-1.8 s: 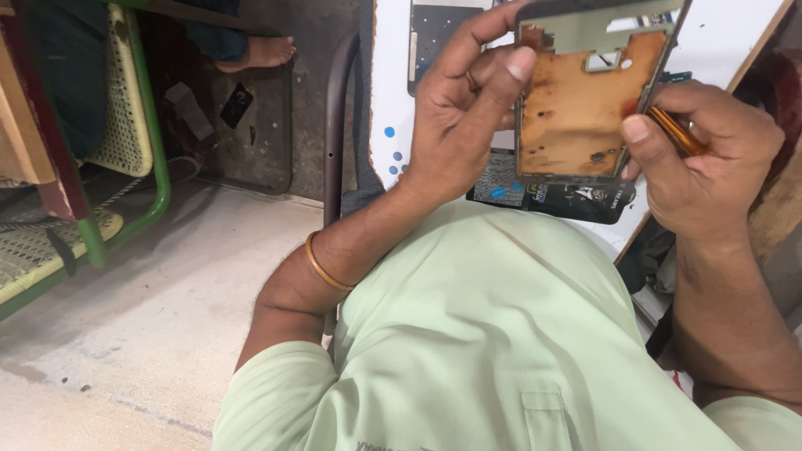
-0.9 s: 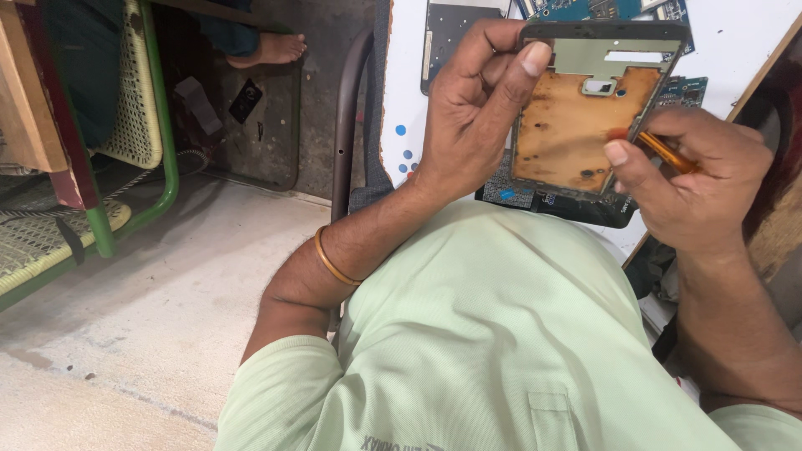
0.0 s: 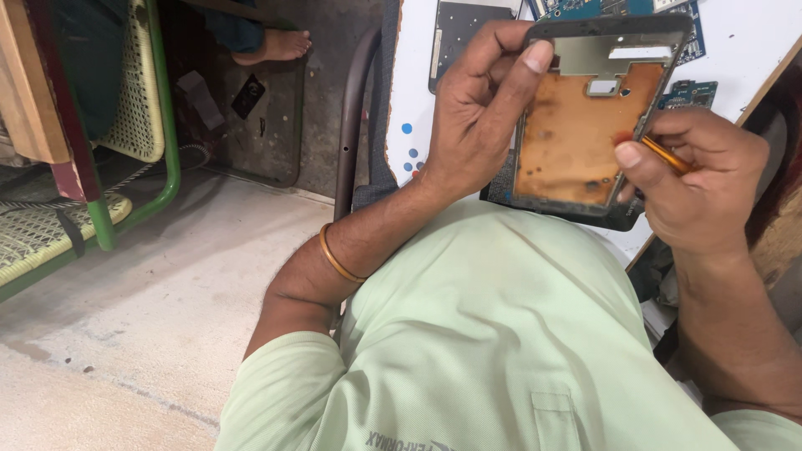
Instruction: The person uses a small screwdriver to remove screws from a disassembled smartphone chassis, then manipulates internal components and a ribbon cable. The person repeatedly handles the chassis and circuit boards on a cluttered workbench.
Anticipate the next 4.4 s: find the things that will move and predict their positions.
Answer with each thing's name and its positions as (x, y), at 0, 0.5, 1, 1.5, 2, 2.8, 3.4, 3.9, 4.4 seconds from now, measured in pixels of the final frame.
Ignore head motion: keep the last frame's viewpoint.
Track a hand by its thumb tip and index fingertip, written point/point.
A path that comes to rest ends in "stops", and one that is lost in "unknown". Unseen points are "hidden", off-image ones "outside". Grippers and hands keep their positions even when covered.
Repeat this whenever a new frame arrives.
smartphone chassis with copper foil: (591, 115) (572, 135) (519, 110) (471, 97) (554, 127) (583, 136) (538, 105) (574, 121) (589, 131)
small gold screwdriver: (663, 155) (628, 133) (596, 112) (554, 132) (554, 210) stops
left hand: (534, 64)/(551, 56) (519, 135)/(609, 53) (448, 113)/(569, 24) (398, 62)/(512, 40) (541, 164)/(598, 47) (568, 224)/(605, 73) (528, 144)/(577, 25) (534, 186)/(617, 47) (561, 219)/(624, 63)
right hand: (625, 146)/(630, 140) (619, 151)/(611, 145) (626, 135)/(615, 125) (574, 145)/(578, 142) (588, 145)/(595, 131) (559, 202)/(620, 155) (518, 186)/(548, 190) (558, 153)/(582, 137) (552, 188)/(614, 154)

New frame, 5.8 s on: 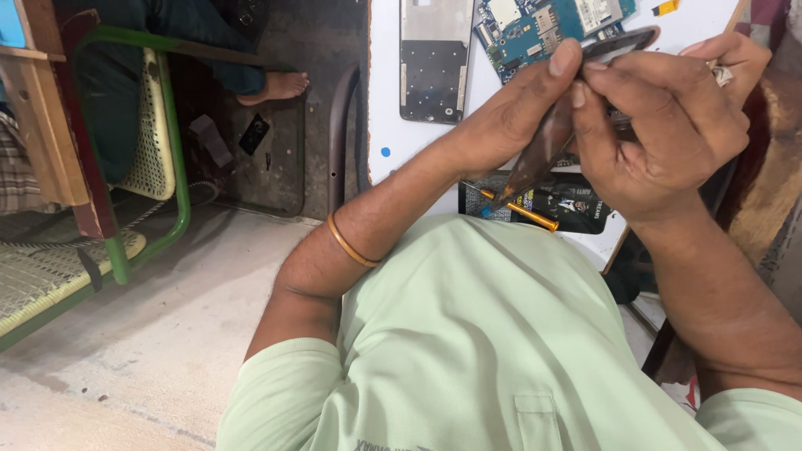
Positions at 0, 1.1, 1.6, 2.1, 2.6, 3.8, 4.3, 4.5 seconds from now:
smartphone chassis with copper foil: (560, 115) (527, 135) (526, 148) (522, 148) (543, 130) (530, 154) (517, 158) (508, 144)
left hand: (565, 52)/(610, 94) (571, 17)/(590, 134) (572, 37)/(617, 87) (592, 71)/(583, 133) (519, 199)/(610, 67) (509, 214)/(595, 108) (493, 219)/(583, 109) (490, 197)/(579, 71)
right hand: (578, 95)/(593, 78) (633, 58)/(629, 55) (587, 90)/(599, 71) (583, 110)/(603, 97) (552, 158)/(573, 165) (530, 187)/(517, 187) (521, 197)/(513, 200) (556, 174)/(507, 167)

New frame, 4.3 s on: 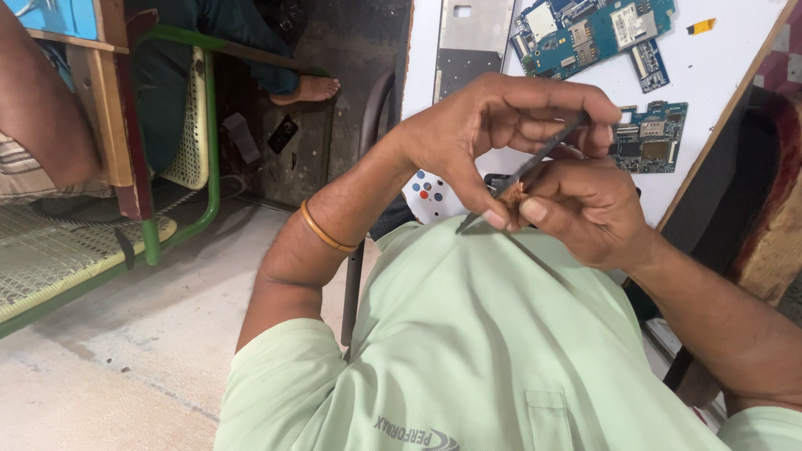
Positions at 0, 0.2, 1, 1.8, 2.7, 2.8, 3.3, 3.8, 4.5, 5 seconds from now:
smartphone chassis with copper foil: (529, 168) (520, 153) (575, 104) (576, 120) (579, 136) (578, 119) (573, 111) (580, 86) (600, 139) (582, 116)
left hand: (502, 224)/(593, 122) (501, 202)/(591, 87) (586, 149)/(609, 62) (543, 127)/(614, 72) (575, 200)/(624, 89) (572, 141)/(626, 77) (534, 110)/(615, 86) (535, 144)/(619, 50) (586, 249)/(647, 68) (586, 186)/(613, 45)
right hand: (531, 206)/(524, 209) (564, 183)/(519, 176) (573, 143)/(543, 155) (552, 168)/(542, 172) (553, 170)/(540, 169) (546, 151)/(539, 168) (539, 155)/(540, 168) (579, 132)/(534, 128) (549, 168)/(545, 121) (567, 162)/(543, 148)

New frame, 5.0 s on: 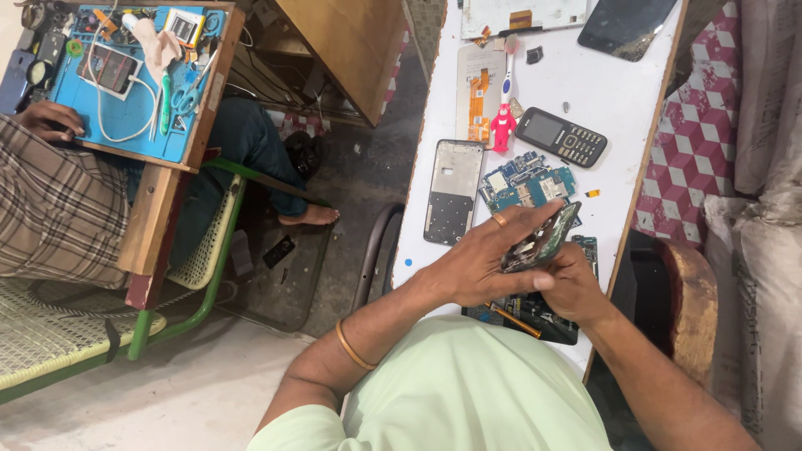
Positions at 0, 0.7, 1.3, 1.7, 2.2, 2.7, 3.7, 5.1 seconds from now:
smartphone chassis with copper foil: (539, 241) (538, 243) (505, 218) (485, 210) (484, 210) (503, 213) (527, 258) (499, 241)
left hand: (545, 285)/(553, 199) (520, 259)/(555, 239) (470, 175)/(534, 195) (436, 162)/(517, 177) (427, 163)/(515, 177) (481, 219)/(521, 192) (535, 306)/(543, 219) (477, 237)/(533, 208)
right hand: (531, 273)/(513, 263) (504, 267)/(493, 261) (564, 223)/(521, 223) (582, 212)/(550, 227) (574, 210)/(548, 226) (555, 216)/(540, 220) (516, 280)/(510, 268) (498, 249)/(496, 243)

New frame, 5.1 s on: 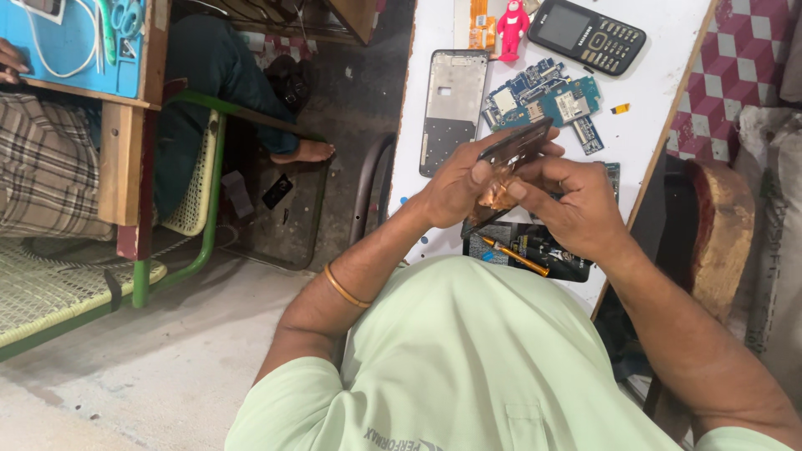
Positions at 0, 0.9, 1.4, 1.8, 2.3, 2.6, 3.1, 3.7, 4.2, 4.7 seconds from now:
smartphone chassis with copper foil: (504, 173) (516, 175) (507, 167) (490, 172) (490, 149) (486, 141) (485, 150) (497, 180) (494, 169) (529, 202)
left hand: (477, 171)/(546, 131) (504, 163)/(556, 150) (480, 127)/(543, 131) (413, 90)/(538, 116) (420, 95)/(527, 101) (418, 97)/(518, 91) (400, 87)/(514, 81) (474, 109)/(552, 131) (474, 181)/(536, 123) (543, 246)/(562, 161)
right hand: (503, 183)/(501, 175) (512, 190)/(511, 199) (509, 196)/(509, 188) (571, 155)/(567, 155) (569, 141)/(564, 137) (500, 200)/(497, 200) (507, 206)/(512, 199) (508, 208)/(538, 164) (537, 175)/(530, 181) (524, 212)/(524, 217)

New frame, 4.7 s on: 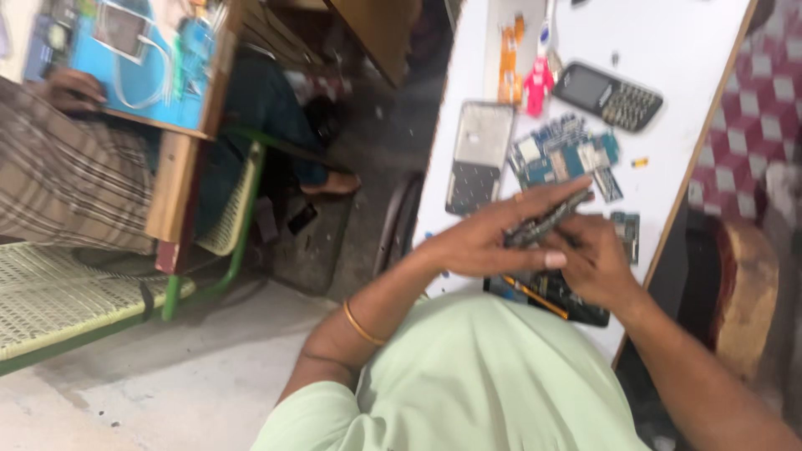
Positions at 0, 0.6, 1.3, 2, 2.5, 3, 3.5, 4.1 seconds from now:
smartphone chassis with copper foil: (546, 222) (556, 215) (533, 190) (527, 183) (561, 192) (581, 196) (544, 203) (537, 212)
left hand: (560, 267)/(582, 183) (550, 230)/(587, 193) (524, 164)/(542, 171) (509, 156)/(526, 153) (560, 208)/(565, 179) (575, 225)/(585, 177) (524, 179)/(540, 172) (518, 174)/(537, 167)
right hand: (541, 230)/(540, 236) (540, 229)/(539, 241) (531, 204)/(522, 216) (572, 186)/(583, 178) (565, 196)/(580, 193) (566, 198)/(600, 195) (589, 189)/(594, 190) (608, 183)/(612, 163)

